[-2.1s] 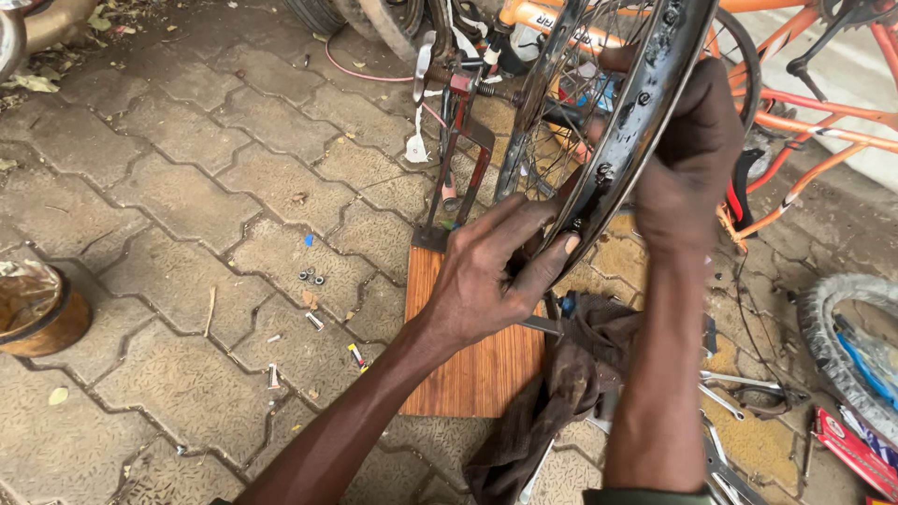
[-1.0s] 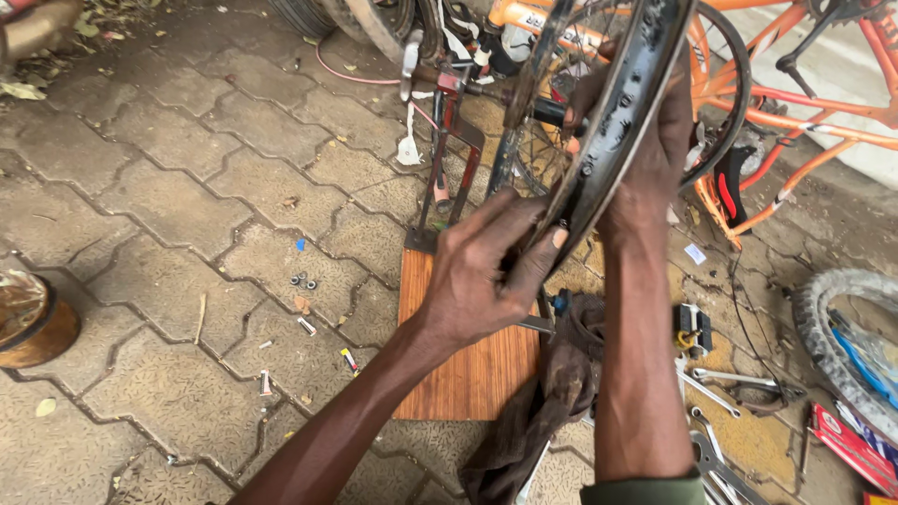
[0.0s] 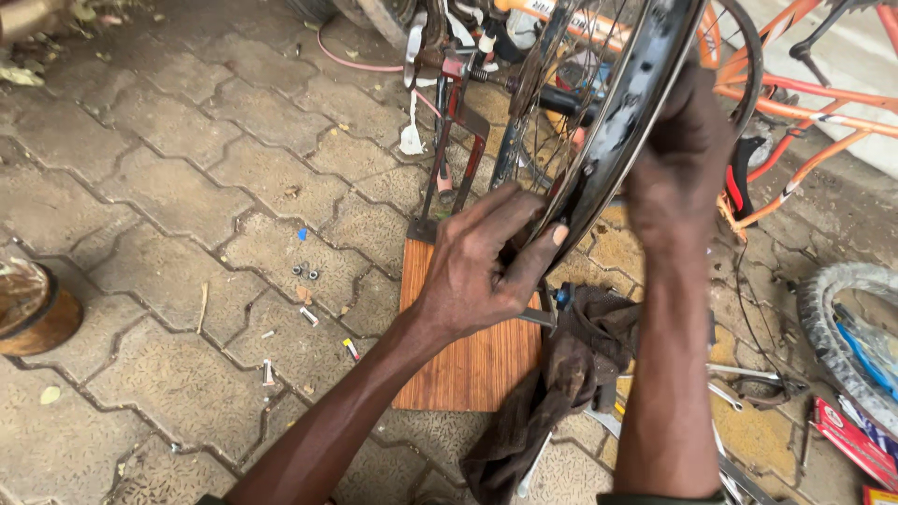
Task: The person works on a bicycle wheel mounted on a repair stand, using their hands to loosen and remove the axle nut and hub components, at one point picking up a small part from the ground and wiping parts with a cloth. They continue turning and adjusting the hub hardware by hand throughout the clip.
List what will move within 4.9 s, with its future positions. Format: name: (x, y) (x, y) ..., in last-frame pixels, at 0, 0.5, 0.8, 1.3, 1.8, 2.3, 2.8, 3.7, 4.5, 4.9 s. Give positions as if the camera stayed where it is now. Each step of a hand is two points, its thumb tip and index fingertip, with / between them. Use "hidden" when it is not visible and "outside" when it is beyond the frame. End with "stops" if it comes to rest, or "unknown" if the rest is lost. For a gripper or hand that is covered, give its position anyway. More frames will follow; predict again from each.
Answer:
left hand: (548, 231)/(547, 217) (560, 229)/(554, 187) (558, 225)/(556, 200) (556, 225)/(554, 197) (563, 203)/(566, 185) (583, 180)/(579, 161) (565, 210)/(563, 200) (559, 209)/(554, 207) (568, 216)/(561, 211) (568, 215)/(565, 196)
right hand: (608, 105)/(637, 116) (618, 117)/(641, 78) (648, 72)/(609, 64) (595, 58)/(648, 90) (641, 84)/(658, 71) (649, 67)/(647, 79) (647, 77)/(627, 57) (622, 102)/(646, 64) (610, 51)/(651, 80) (628, 78)/(634, 71)

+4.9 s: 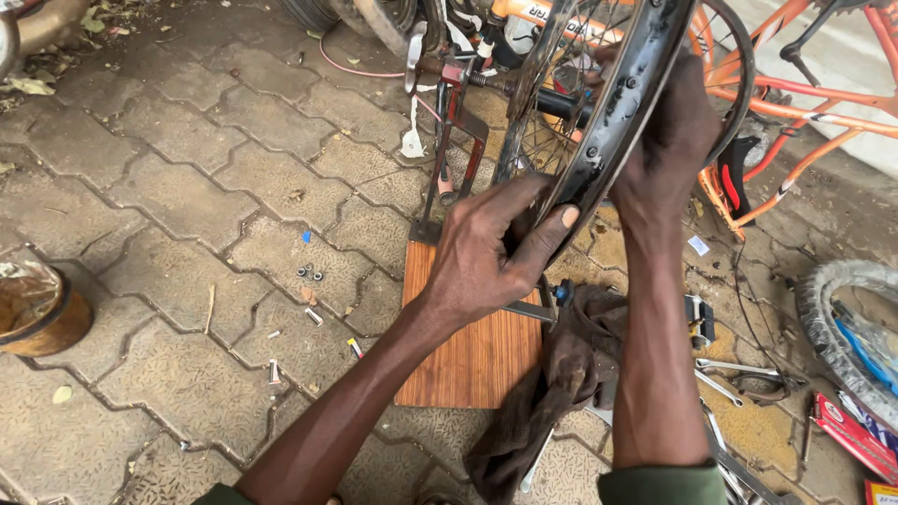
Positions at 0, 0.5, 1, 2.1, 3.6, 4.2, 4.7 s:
black spoked bicycle wheel: (589, 109) (569, 146) (598, 117) stops
dark brown cloth rag: (556, 382) (556, 382) (556, 382) (533, 393) (520, 392) stops
small silver ring-shaped spoke key: hidden (650, 267) (481, 355) stops
left hand: (564, 214)/(562, 196) (465, 212)/(483, 219) (411, 289)/(428, 298) (517, 383)/(518, 390) (411, 442)/(411, 436) (417, 342)/(417, 329) (389, 323)/(389, 303)
right hand: (620, 81)/(626, 75) (640, 269)/(635, 282) (501, 371)/(517, 361) (544, 391)/(538, 393) (619, 397)/(634, 375) (591, 387)/(601, 372) (577, 374)/(585, 364)

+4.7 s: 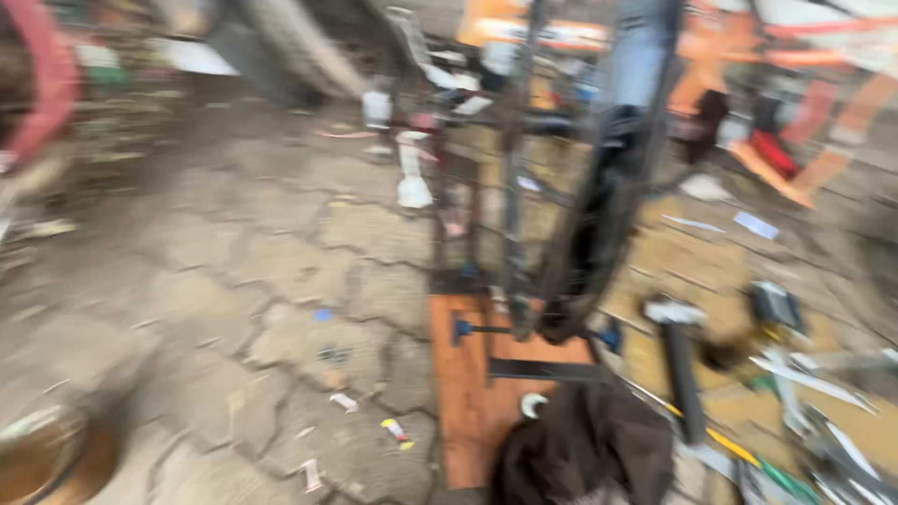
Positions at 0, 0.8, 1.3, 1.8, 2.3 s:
black spoked bicycle wheel: (586, 140) (586, 140) (585, 114) (601, 123) (620, 117)
dark brown cloth rag: (586, 446) (586, 446) (576, 447) (577, 498) (603, 487)
left hand: (426, 394)/(422, 370) (324, 310)/(299, 264) (557, 117)/outside (501, 256)/(534, 287) (546, 285)/(534, 281)
right hand: (648, 418)/(655, 403) outside (545, 443)/(556, 412) (620, 473)/(618, 431) (537, 437)/(539, 396)

